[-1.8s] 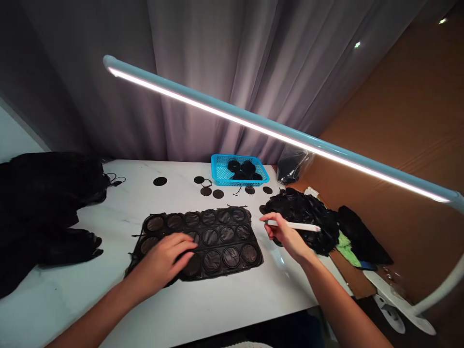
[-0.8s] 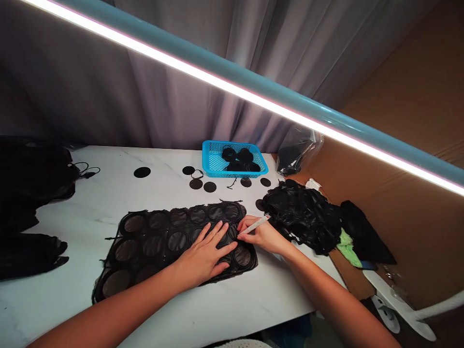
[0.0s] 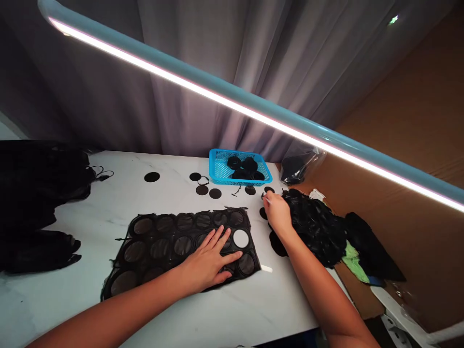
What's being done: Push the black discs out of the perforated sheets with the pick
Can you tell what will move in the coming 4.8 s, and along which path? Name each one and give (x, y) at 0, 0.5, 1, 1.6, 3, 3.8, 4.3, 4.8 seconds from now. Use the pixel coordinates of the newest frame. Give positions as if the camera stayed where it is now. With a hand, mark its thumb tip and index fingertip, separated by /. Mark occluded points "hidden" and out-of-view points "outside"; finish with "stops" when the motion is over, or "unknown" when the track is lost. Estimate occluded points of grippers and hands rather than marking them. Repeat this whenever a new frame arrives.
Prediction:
white pen-shaped pick: (267, 196) (253, 213) (252, 215) (273, 200) (264, 206) (241, 241) (277, 221) (280, 273)
black disc: (236, 218) (236, 219) (235, 219) (264, 192) hidden hidden hidden hidden
black disc: (220, 219) (220, 219) (220, 219) (220, 219) (250, 201) hidden hidden hidden
black disc: (222, 243) (222, 243) (222, 243) (222, 243) (222, 243) (220, 243) (264, 215) hidden
left hand: (228, 274)/(243, 255) (235, 258)/(236, 232) (233, 259)/(237, 233) (224, 261)/(226, 231) (215, 270)/(220, 242) (212, 287)/(223, 261) (210, 286)/(222, 261) (231, 302)/(249, 280)
right hand: (264, 199)/(263, 203) (238, 222)/(242, 225) (238, 222)/(243, 226) (262, 197)/(260, 200) (252, 205)/(252, 208) (223, 249)/(232, 255) (266, 217)/(265, 222) (264, 256)/(258, 258)

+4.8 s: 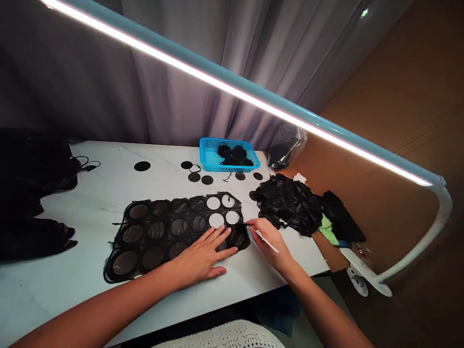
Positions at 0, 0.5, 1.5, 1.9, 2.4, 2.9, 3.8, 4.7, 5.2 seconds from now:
white pen-shaped pick: (265, 241) (257, 238) (256, 237) (255, 237) (291, 214) (290, 224) (240, 242) (223, 241) (219, 247)
black disc: (240, 237) (237, 239) (237, 239) (236, 239) (278, 207) hidden hidden hidden hidden
black disc: (219, 245) (219, 245) (219, 245) (219, 245) (219, 245) (219, 245) (218, 246) (203, 252) (200, 254)
left hand: (224, 270)/(239, 250) (225, 272)/(239, 252) (223, 270)/(240, 252) (222, 271)/(239, 252) (223, 273)/(239, 252) (207, 276)/(221, 255) (205, 278)/(221, 257) (187, 291)/(201, 263) (188, 294)/(201, 266)
right hand: (251, 229)/(247, 232) (241, 241)/(245, 248) (240, 244)/(247, 248) (240, 243)/(247, 247) (279, 207)/(276, 209) (266, 214)/(267, 218) (224, 249)/(231, 253) (205, 247)/(206, 253) (202, 257)/(209, 262)

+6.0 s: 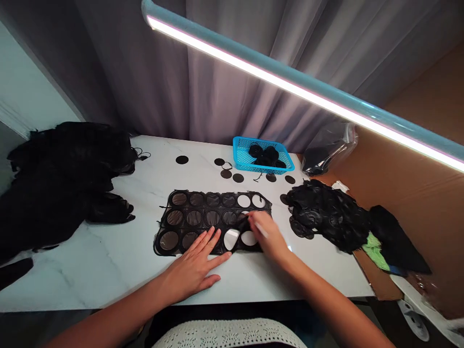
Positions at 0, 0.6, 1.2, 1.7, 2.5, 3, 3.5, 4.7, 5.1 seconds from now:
white pen-shaped pick: (260, 228) (247, 213) (245, 214) (264, 196) (249, 190) (241, 194) (240, 195) (227, 197) (227, 197)
black disc: (229, 217) (228, 218) (227, 219) (246, 197) hidden hidden hidden hidden hidden
left hand: (217, 276)/(232, 255) (220, 250)/(228, 228) (219, 250)/(229, 229) (219, 251)/(228, 230) (220, 219)/(225, 213) (220, 228)/(225, 208) (221, 226)/(227, 210) (207, 239)/(213, 214) unknown
right hand: (252, 222)/(247, 223) (233, 220)/(237, 225) (232, 221)/(236, 226) (251, 195)/(248, 197) (239, 189)/(236, 190) (230, 200)/(233, 204) (229, 200)/(232, 204) (216, 205)/(219, 209) (215, 205)/(219, 209)

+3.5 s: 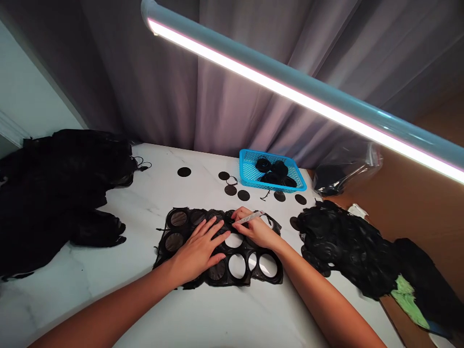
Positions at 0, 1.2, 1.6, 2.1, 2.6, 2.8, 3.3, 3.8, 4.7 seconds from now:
white pen-shaped pick: (247, 218) (233, 221) (233, 221) (230, 230) (210, 224) (212, 220) (212, 219) (225, 202) (190, 218)
black perforated sheet: (221, 246) (220, 250) (219, 250) (219, 250) (218, 253) stops
black disc: hidden (215, 223) (215, 222) (219, 214) hidden hidden hidden hidden hidden
black disc: (196, 217) hidden hidden hidden (198, 221) (197, 223) (197, 222) (214, 199) hidden
left hand: (225, 254)/(232, 235) (207, 270)/(216, 239) unknown
right hand: (235, 224)/(238, 229) (219, 230)/(223, 235) (219, 230)/(222, 235) (227, 221)/(222, 224) (201, 224)/(197, 227) (199, 230)/(201, 234) (198, 229)/(203, 233) (218, 200)/(215, 203) (176, 230)/(180, 233)

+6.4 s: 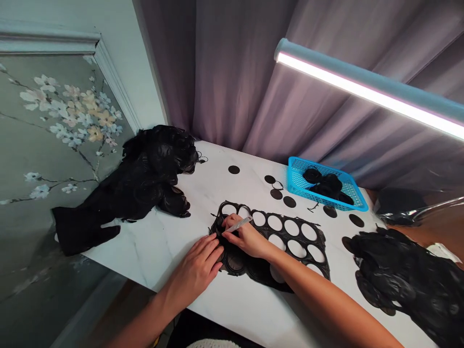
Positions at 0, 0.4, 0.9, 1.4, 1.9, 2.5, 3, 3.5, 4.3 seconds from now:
white pen-shaped pick: (239, 224) (229, 250) (253, 234) (256, 229) (259, 231) (276, 232) (275, 232) (275, 233) outside
black disc: hidden hidden (237, 230) (237, 230) (247, 219) hidden hidden hidden hidden
left hand: (219, 261)/(225, 249) (219, 261)/(226, 252) (230, 262)/(238, 247) (231, 263)/(238, 247) (230, 262)/(238, 248) (251, 275)/(259, 252) (249, 276)/(259, 257) (249, 276)/(259, 257) (231, 207)/(227, 201)
right hand: (225, 233)/(227, 237) (223, 236)/(221, 240) (243, 231)/(239, 233) (242, 236)/(243, 240) (256, 223)/(252, 228) (262, 236)/(266, 243) (262, 238)/(266, 245) (260, 240)/(264, 246) (453, 274)/(459, 286)

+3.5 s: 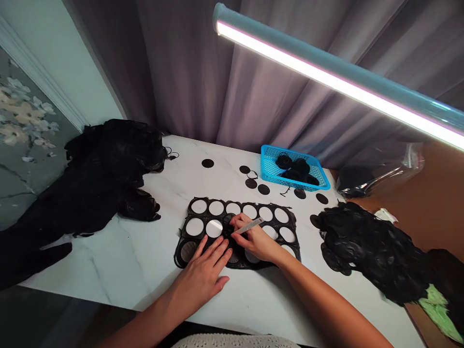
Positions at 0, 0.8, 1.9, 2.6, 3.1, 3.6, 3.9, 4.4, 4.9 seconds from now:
white pen-shaped pick: (248, 226) (436, 254) (254, 253) (262, 223) (231, 253) (230, 253) (225, 289) (223, 229) (207, 249)
black disc: hidden (232, 251) (231, 254) (241, 213) hidden hidden hidden hidden hidden
black disc: hidden (210, 250) hidden hidden (210, 257) (211, 257) (210, 254) (203, 229) hidden
left hand: (226, 272)/(235, 252) (203, 206)/(200, 200) (221, 285)/(230, 267) (215, 292)/(225, 272) (204, 293)/(211, 272) (203, 293)/(211, 272) (202, 292)/(209, 274) (194, 295)/(204, 276) (183, 297)/(194, 280)
right hand: (234, 235)/(238, 241) (391, 237)/(395, 246) (237, 259)/(243, 264) (248, 221)/(247, 224) (215, 263)/(222, 268) (213, 262)/(220, 266) (214, 271)/(210, 274) (208, 231)/(206, 235) (191, 260)/(195, 265)

